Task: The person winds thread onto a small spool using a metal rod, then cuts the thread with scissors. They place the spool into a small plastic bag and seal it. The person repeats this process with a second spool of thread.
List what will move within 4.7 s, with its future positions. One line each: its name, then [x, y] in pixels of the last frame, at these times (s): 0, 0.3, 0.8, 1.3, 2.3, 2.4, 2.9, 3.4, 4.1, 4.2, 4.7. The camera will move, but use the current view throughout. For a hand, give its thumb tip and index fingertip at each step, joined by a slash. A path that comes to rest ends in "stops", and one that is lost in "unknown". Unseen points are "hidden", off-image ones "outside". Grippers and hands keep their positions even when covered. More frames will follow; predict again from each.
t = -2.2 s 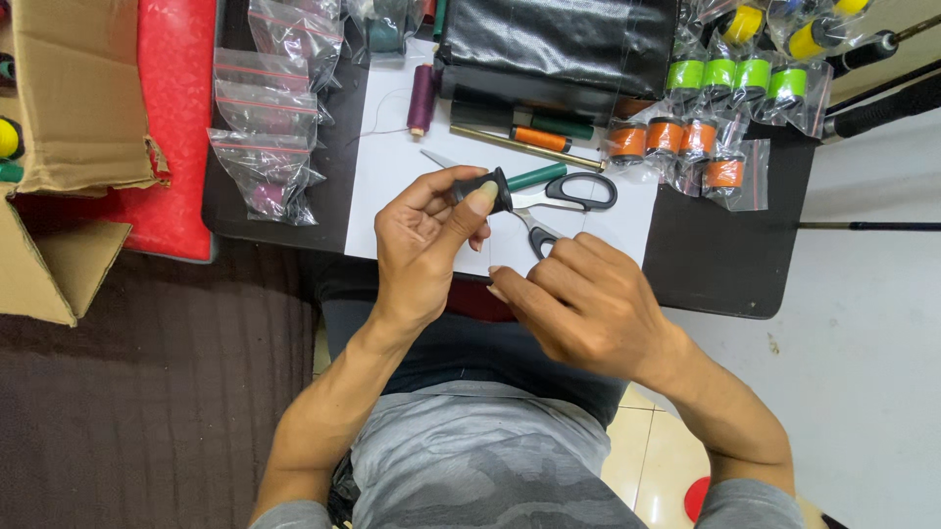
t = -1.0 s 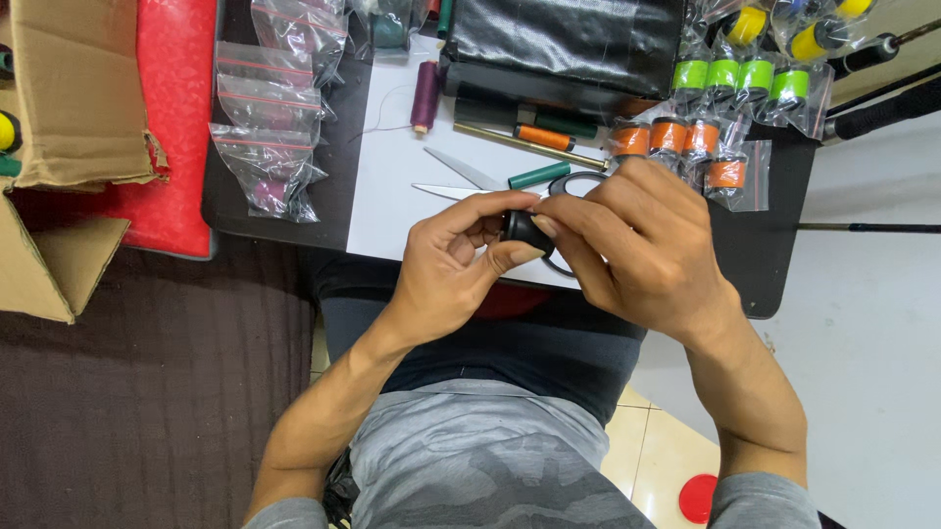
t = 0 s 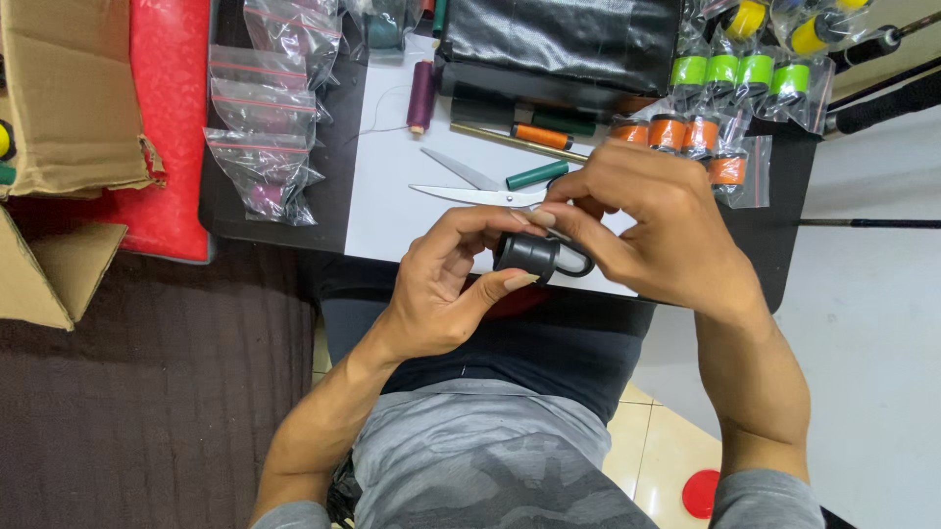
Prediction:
small black plastic spool: [526, 256] [523, 257] [518, 249] [479, 229] [545, 290] [544, 291] [541, 286] [515, 289] [532, 296] [534, 295] [527, 316]
left hand: [525, 277]/[519, 226] [518, 271]/[527, 231] [510, 264]/[517, 229] [480, 241]/[475, 207] [543, 301]/[553, 269] [545, 303]/[555, 272] [542, 299]/[552, 269] [500, 309]/[507, 262] [519, 318]/[506, 299] [521, 319]/[509, 295] [509, 345]/[514, 285]
right hand: [534, 214]/[548, 210] [535, 207]/[550, 212] [535, 213]/[542, 208] [565, 234]/[565, 196] [561, 305]/[573, 265] [561, 307]/[573, 266] [559, 301]/[567, 257] [576, 292]/[575, 242] [550, 319]/[554, 262] [550, 318]/[557, 267] [544, 348]/[556, 285]

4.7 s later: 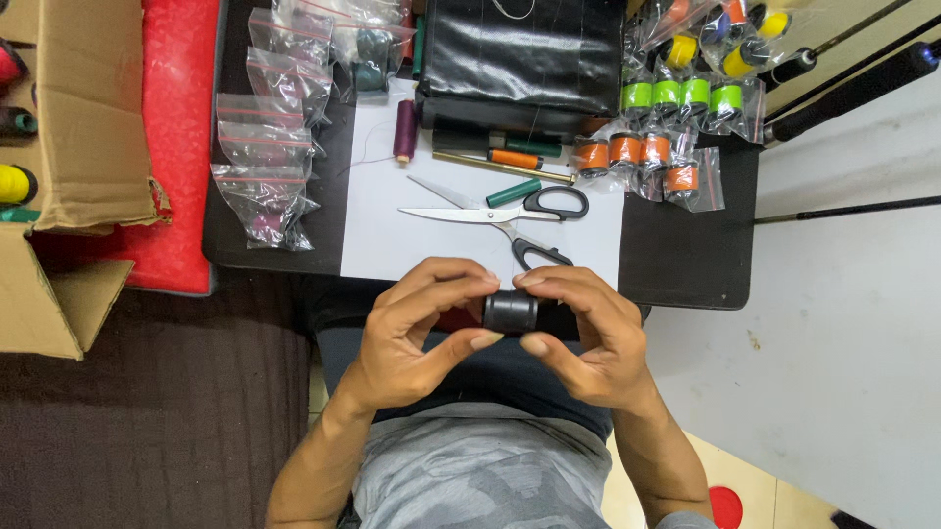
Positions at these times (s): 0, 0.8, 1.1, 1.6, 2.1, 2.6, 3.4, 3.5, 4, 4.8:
small black plastic spool: [510, 312] [495, 379] [468, 255] [465, 210] [475, 218] [510, 285] [510, 296] [503, 274] [498, 250] [519, 308]
left hand: [495, 339]/[495, 283] [467, 396]/[482, 338] [446, 282]/[446, 233] [444, 229]/[441, 190] [462, 243]/[454, 198] [484, 306]/[493, 260] [484, 322]/[485, 269] [482, 303]/[478, 250] [482, 276]/[476, 229] [488, 326]/[501, 285]
right hand: [528, 339]/[534, 282] [585, 318]/[487, 249] [501, 282]/[498, 256] [516, 297]/[511, 289] [553, 334]/[547, 322] [588, 248]/[588, 244] [529, 262]/[515, 258] [522, 277]/[519, 283] [530, 332]/[527, 320] [560, 244]/[557, 247]

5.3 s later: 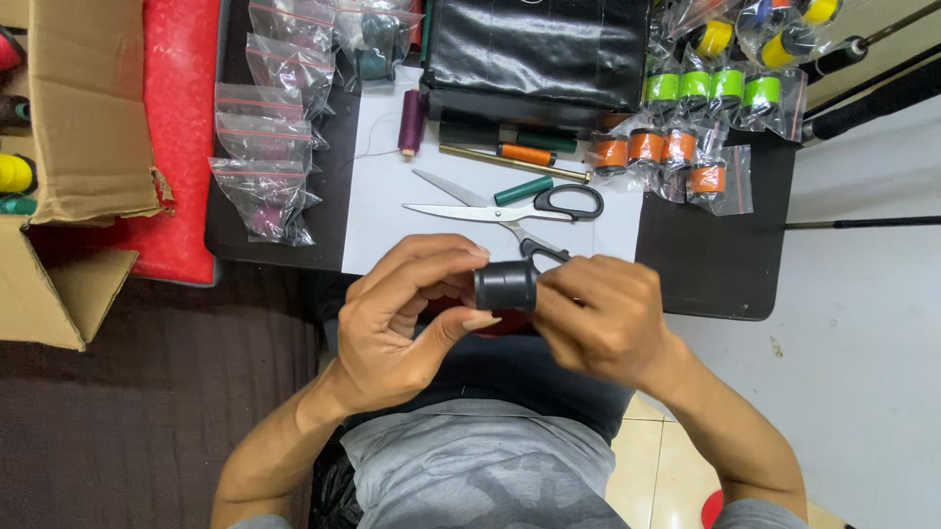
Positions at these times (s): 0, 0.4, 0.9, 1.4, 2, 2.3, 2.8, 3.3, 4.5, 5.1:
small black plastic spool: [506, 285] [500, 277] [516, 318] [514, 321] [503, 289] [509, 307] [514, 319] [516, 321] [509, 328] [495, 305]
left hand: [482, 314]/[481, 261] [480, 302]/[475, 253] [489, 340]/[496, 292] [479, 343]/[488, 293] [478, 316]/[478, 266] [478, 333]/[486, 283] [479, 340]/[493, 295] [475, 345]/[493, 299] [470, 348]/[490, 307] [463, 331]/[467, 285]
right hand: [526, 292]/[537, 300] [527, 343]/[527, 329] [560, 286]/[562, 283] [544, 275]/[523, 275] [529, 364]/[532, 349] [560, 326]/[560, 316] [567, 249]/[561, 248] [558, 242]/[549, 242] [556, 278]/[549, 280] [521, 296]/[525, 307]

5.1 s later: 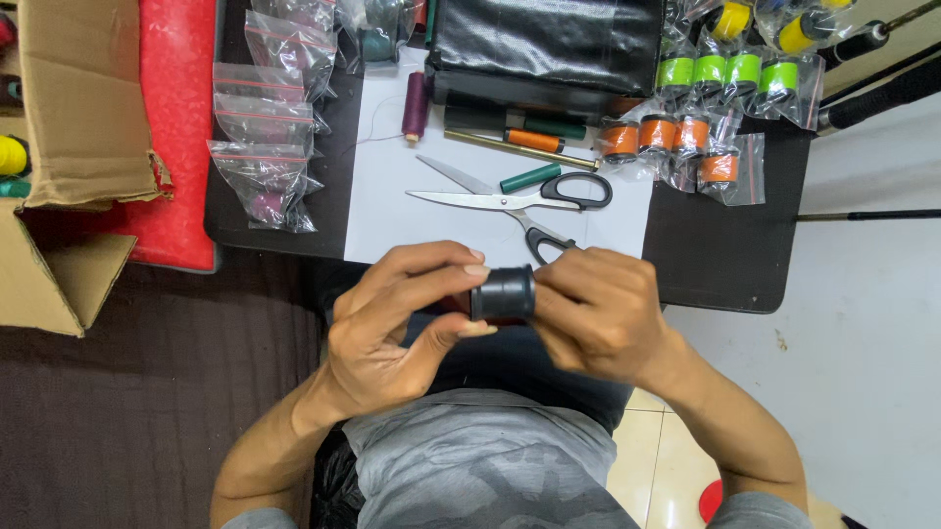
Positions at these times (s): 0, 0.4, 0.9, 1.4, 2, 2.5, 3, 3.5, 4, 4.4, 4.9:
small black plastic spool: [503, 294] [499, 276] [513, 309] [518, 322] [492, 278] [507, 306] [515, 322] [492, 273] [512, 299] [522, 317] [511, 310]
left hand: [470, 320]/[474, 273] [471, 306]/[471, 259] [480, 332]/[495, 290] [475, 347]/[494, 311] [463, 308]/[465, 260] [472, 330]/[486, 286] [470, 347]/[490, 301] [460, 307]/[461, 256] [476, 329]/[490, 282] [480, 345]/[501, 301] [471, 339]/[481, 284]
right hand: [529, 286]/[532, 296] [514, 344]/[522, 338] [572, 299]/[566, 298] [553, 253]/[542, 257] [507, 332]/[513, 324] [552, 315]/[550, 307] [556, 255]/[545, 260] [512, 315]/[513, 309] [559, 305]/[564, 301] [566, 268]/[556, 273] [533, 286]/[535, 286]

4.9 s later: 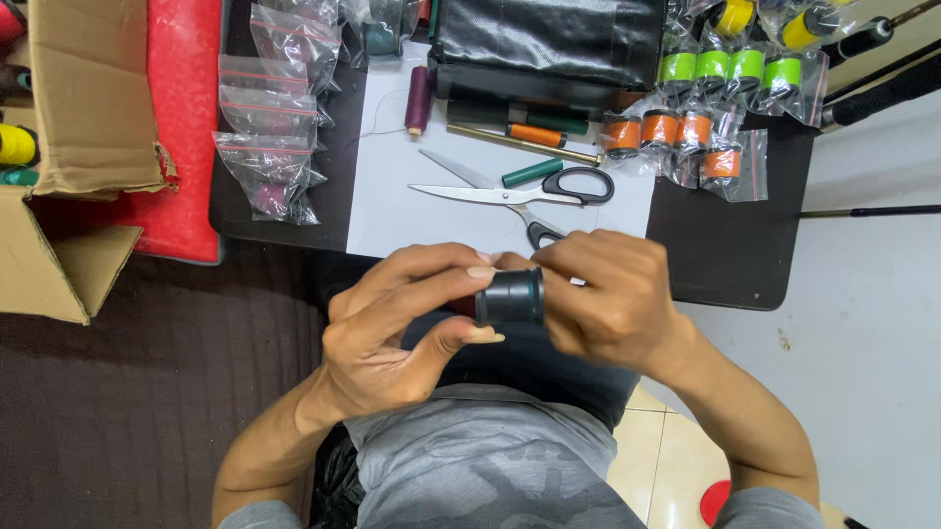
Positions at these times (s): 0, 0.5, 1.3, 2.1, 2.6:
small black plastic spool: [510, 298] [503, 286] [517, 316] [503, 285] [514, 303]
left hand: [469, 326]/[481, 273] [463, 319]/[475, 268] [476, 345]/[495, 296] [465, 319]/[473, 266] [473, 331]/[490, 284]
right hand: [533, 276]/[535, 277] [541, 344]/[536, 322] [567, 307]/[562, 301] [518, 310]/[530, 316] [555, 325]/[562, 317]

